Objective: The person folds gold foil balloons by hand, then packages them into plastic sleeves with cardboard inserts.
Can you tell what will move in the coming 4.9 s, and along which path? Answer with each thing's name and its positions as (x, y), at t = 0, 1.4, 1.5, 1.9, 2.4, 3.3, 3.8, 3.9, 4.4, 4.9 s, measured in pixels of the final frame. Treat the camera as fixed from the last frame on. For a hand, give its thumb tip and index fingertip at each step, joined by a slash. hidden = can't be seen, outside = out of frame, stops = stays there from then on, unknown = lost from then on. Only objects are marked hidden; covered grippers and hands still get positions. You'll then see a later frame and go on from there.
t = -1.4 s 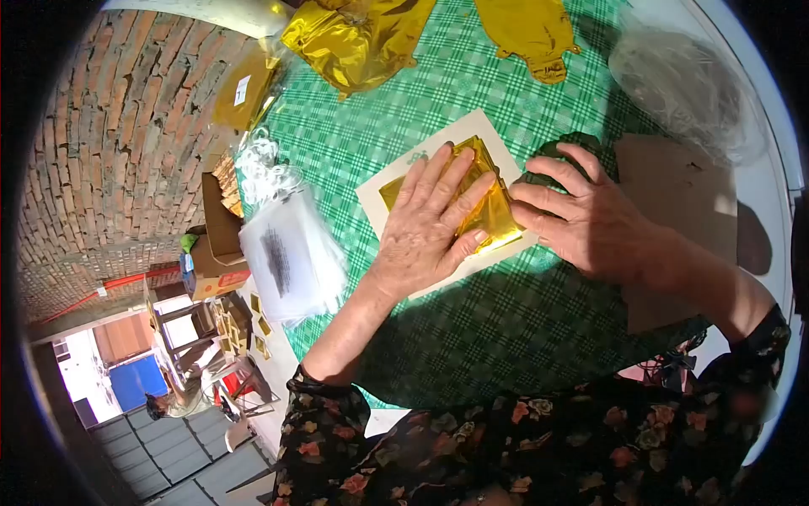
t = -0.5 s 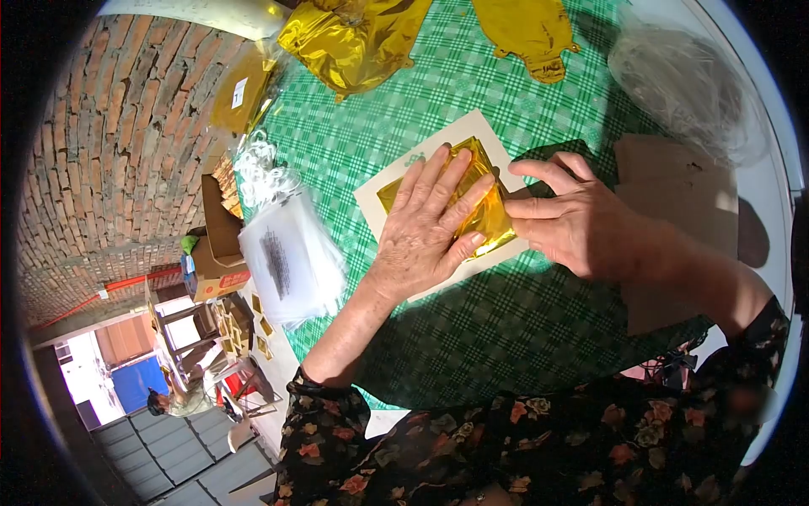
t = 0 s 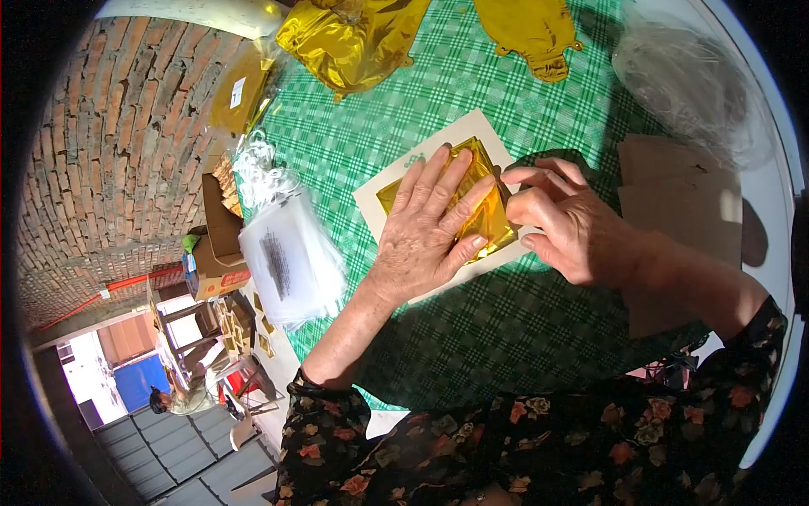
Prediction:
folded gold foil balloon: (458, 200) (439, 212) (438, 215) (439, 221) (472, 322) (505, 366) (515, 346) (512, 349) (503, 350) (496, 367)
cardboard insert with hang slot: (446, 205) (446, 205) (446, 205) (447, 207) (475, 304) (508, 349) (519, 334) (516, 335) (508, 337) (504, 348)
clear plastic sleeve with printed warning: hidden hidden hidden hidden hidden hidden hidden (277, 283) (281, 278) (297, 304)
left hand: (486, 237)/(492, 182) (484, 236)/(490, 182) (482, 235)/(489, 183) (482, 238)/(486, 184) (507, 346)/(520, 304) (511, 418)/(524, 370) (338, 317)/(296, 294) (309, 266)/(281, 262) (297, 250)/(288, 251) (313, 285)/(307, 288)
right hand: (533, 237)/(517, 217) (502, 290)/(488, 235) (502, 304)/(494, 234) (494, 306)/(495, 243) (522, 402)/(520, 387) (518, 382)/(524, 351) (525, 381)/(518, 360) (521, 382)/(515, 361) (519, 385)/(513, 363) (503, 407)/(495, 384)

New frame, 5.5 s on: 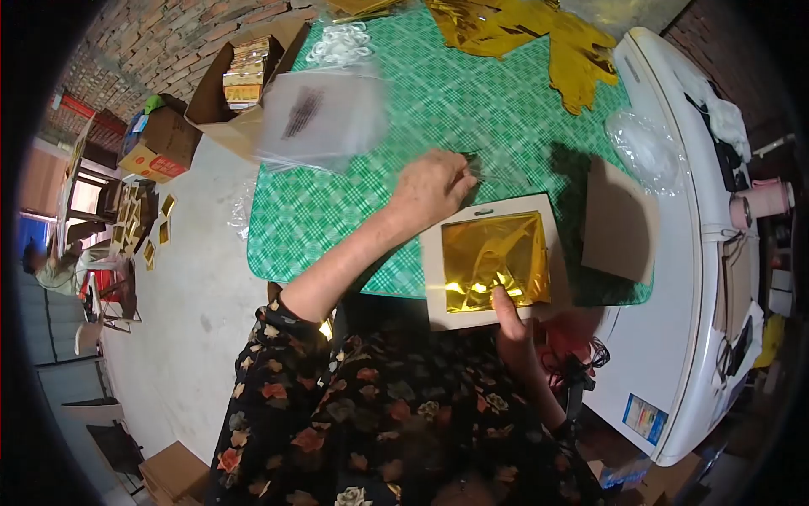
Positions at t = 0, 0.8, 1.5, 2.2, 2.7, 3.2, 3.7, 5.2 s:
folded gold foil balloon: (494, 262) (513, 252) (519, 251) (517, 251) (528, 250) (515, 263) (526, 256) (511, 247)
cardboard insert with hang slot: (493, 261) (510, 253) (516, 253) (516, 251) (527, 252) (512, 265) (521, 259) (506, 250)
left hand: (471, 182)/(459, 178) (474, 198)/(474, 182) (463, 200)/(464, 196) (479, 199)/(463, 184) (468, 199)/(457, 191) (475, 202)/(461, 198) (485, 196)/(474, 190) (483, 200)/(476, 191)
right hand: (496, 292)/(499, 270) (508, 298)/(511, 276) (519, 281)/(520, 263) (519, 278)/(517, 262) (533, 279)/(529, 263) (536, 284)/(524, 270) (548, 274)/(536, 263) (534, 260)/(518, 265)

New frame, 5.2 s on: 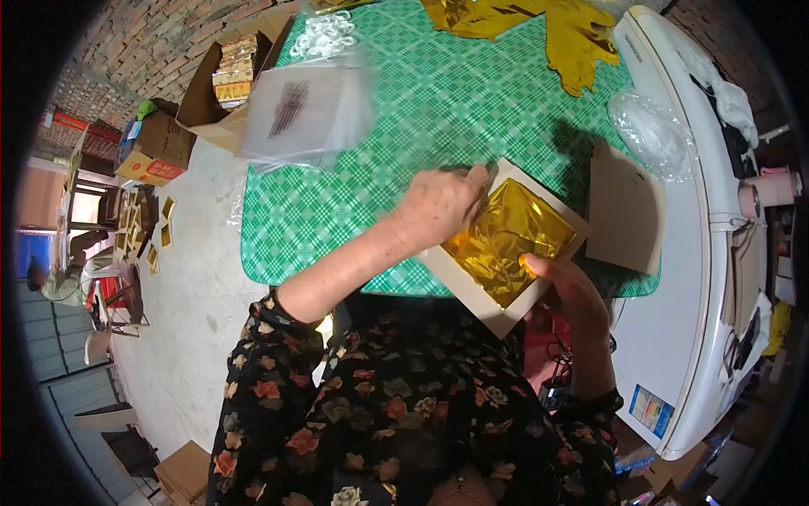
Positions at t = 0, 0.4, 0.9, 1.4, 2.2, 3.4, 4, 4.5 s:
folded gold foil balloon: (509, 242) (509, 241) (495, 240) (486, 235) (478, 223) (430, 301) stops
cardboard insert with hang slot: (504, 245) (504, 245) (491, 243) (485, 238) (477, 222) (426, 300) stops
clear plastic sleeve with printed warning: (464, 171) (456, 176) (446, 178) (446, 173) (457, 166) (425, 263) stops
left hand: (479, 192)/(471, 183) (464, 207)/(457, 193) (453, 215)/(440, 204) (452, 208)/(457, 185) (442, 215)/(444, 198) (382, 326)/(387, 304) (359, 325)/(370, 301) (363, 322)/(375, 313)
right hand: (534, 256)/(518, 260) (531, 254)/(518, 258) (507, 257)/(488, 267) (494, 258)/(476, 252) (474, 254)/(453, 246) (498, 333)/(483, 322) (487, 320)/(477, 310) (486, 321)/(480, 338)

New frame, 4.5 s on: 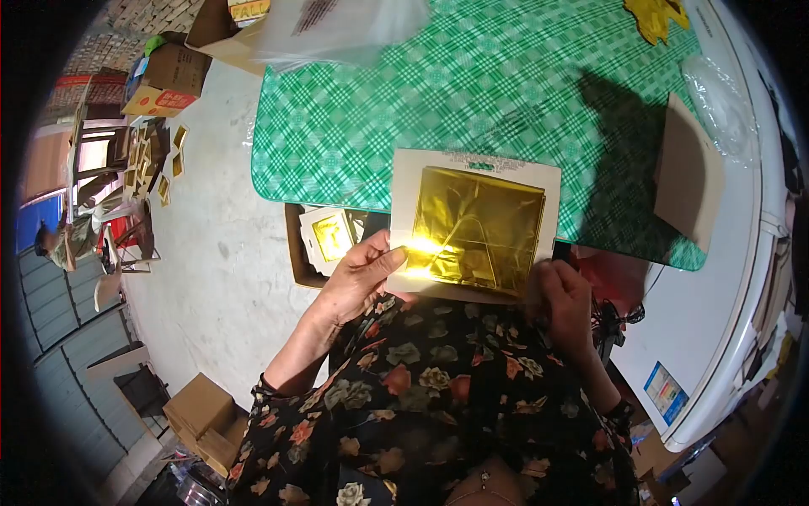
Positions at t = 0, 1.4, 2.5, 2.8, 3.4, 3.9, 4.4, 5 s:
folded gold foil balloon: (477, 231) (491, 216) (496, 184) (502, 181) (490, 203) (488, 198) (562, 182) (722, 192)
cardboard insert with hang slot: (474, 226) (489, 208) (494, 174) (498, 170) (488, 191) (485, 185) (556, 162) (725, 180)
clear plastic sleeve with printed warning: (478, 192) (490, 194) (494, 176) (498, 174) (487, 195) (485, 191) (557, 166) (725, 183)
clear plastic sleeve with printed warning: (499, 126) (499, 126) (499, 126) (499, 126) (499, 126) (499, 126) (499, 126) (484, 156)
left hand: (397, 251)/(412, 241) (410, 240)/(416, 258) (414, 227)/(425, 246) (420, 224)/(431, 245) (412, 247)/(422, 257) (424, 252)/(431, 240) (481, 238)/(495, 221) (459, 234)/(490, 198)
right hand: (543, 265)/(532, 284) (545, 259)/(539, 271) (547, 247)/(587, 225) (519, 247)/(543, 214) (552, 278)/(568, 257) (549, 264)/(542, 250) (590, 265)/(592, 247) (728, 296)/(737, 264)

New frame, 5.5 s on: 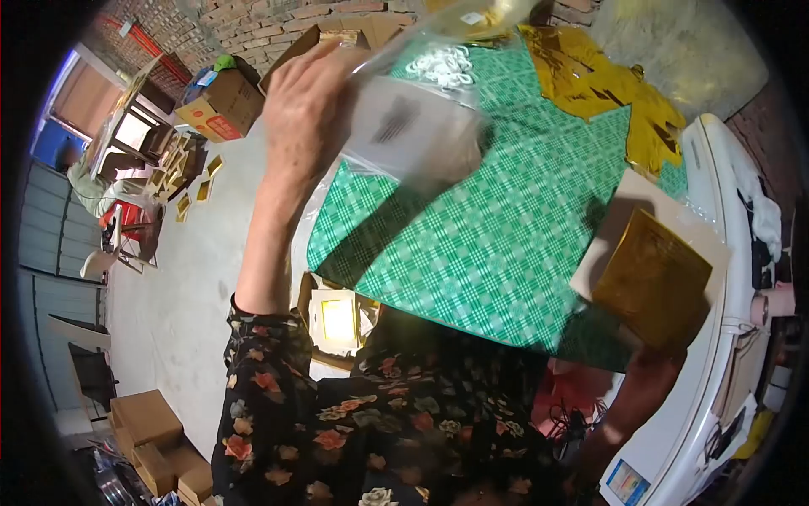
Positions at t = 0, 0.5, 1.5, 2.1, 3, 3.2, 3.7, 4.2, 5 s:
folded gold foil balloon: (652, 278) (576, 279) (498, 324) (502, 309) (512, 282) (518, 274) (511, 280) (494, 308) (493, 308)
cardboard insert with hang slot: (651, 266) (575, 272) (498, 315) (503, 302) (514, 275) (521, 268) (513, 274) (496, 302) (495, 302)
clear plastic sleeve with printed warning: (651, 268) (575, 274) (498, 318) (502, 306) (513, 280) (520, 272) (512, 278) (495, 305) (495, 304)
clear plastic sleeve with printed warning: (423, 38) (415, 124) (414, 131) stops
left hand: (353, 79)/(363, 56) (440, 174)/(416, 119) (444, 352)/(446, 339) (450, 340)/(455, 323) (459, 310)/(467, 297) (461, 309)/(475, 301) (469, 318)/(473, 302) (445, 342)/(448, 326) (447, 341)/(452, 326)
right hand: (666, 351)/(672, 332) (592, 343)/(604, 331) (530, 372)/(522, 365) (535, 360)/(529, 358) (544, 338)/(540, 338) (545, 334)/(540, 333) (547, 333)/(542, 344) (570, 292)/(575, 270) (519, 255)/(526, 258)

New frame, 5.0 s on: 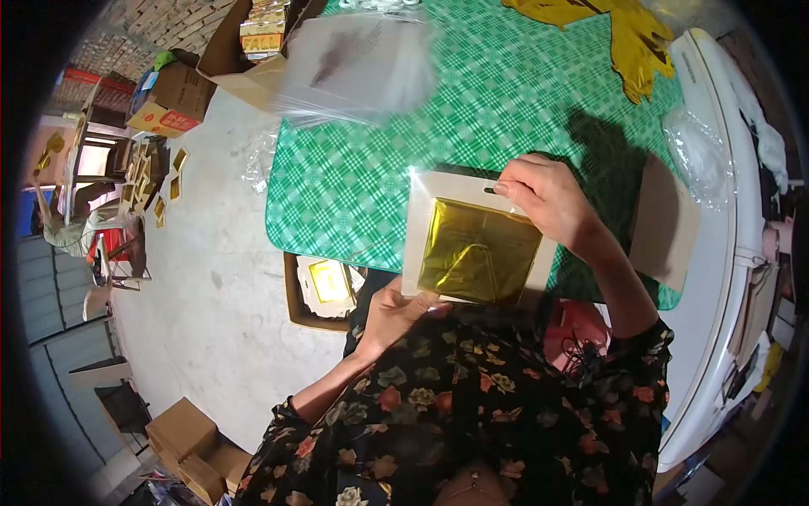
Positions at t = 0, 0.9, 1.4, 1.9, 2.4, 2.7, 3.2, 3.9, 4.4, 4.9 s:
folded gold foil balloon: (479, 252) (488, 230) (486, 221) (486, 210) (496, 206) (497, 205) (498, 208) (496, 211) (495, 210) (508, 213)
cardboard insert with hang slot: (480, 244) (489, 222) (488, 212) (490, 203) (499, 199) (500, 199) (501, 202) (499, 203) (496, 204) (510, 206)
clear plastic sleeve with printed warning: (480, 247) (489, 227) (487, 217) (488, 210) (497, 206) (498, 206) (499, 209) (497, 210) (495, 210) (508, 213)
left hand: (434, 295)/(438, 276) (443, 277)/(448, 273) (433, 264)/(447, 265) (428, 251)/(448, 253) (441, 247)/(462, 258) (439, 245)/(461, 257) (440, 249)/(460, 259) (440, 253)/(461, 261) (448, 261)/(458, 260) (517, 268)/(533, 217)
right hand: (500, 187)/(510, 188) (564, 132)/(562, 131) (697, 143)/(696, 148) (696, 150)/(699, 146) (579, 301)/(585, 305) (570, 307)/(578, 312) (569, 308)/(578, 314) (571, 297)/(580, 305) (560, 314)/(567, 320) (555, 310)/(561, 316)

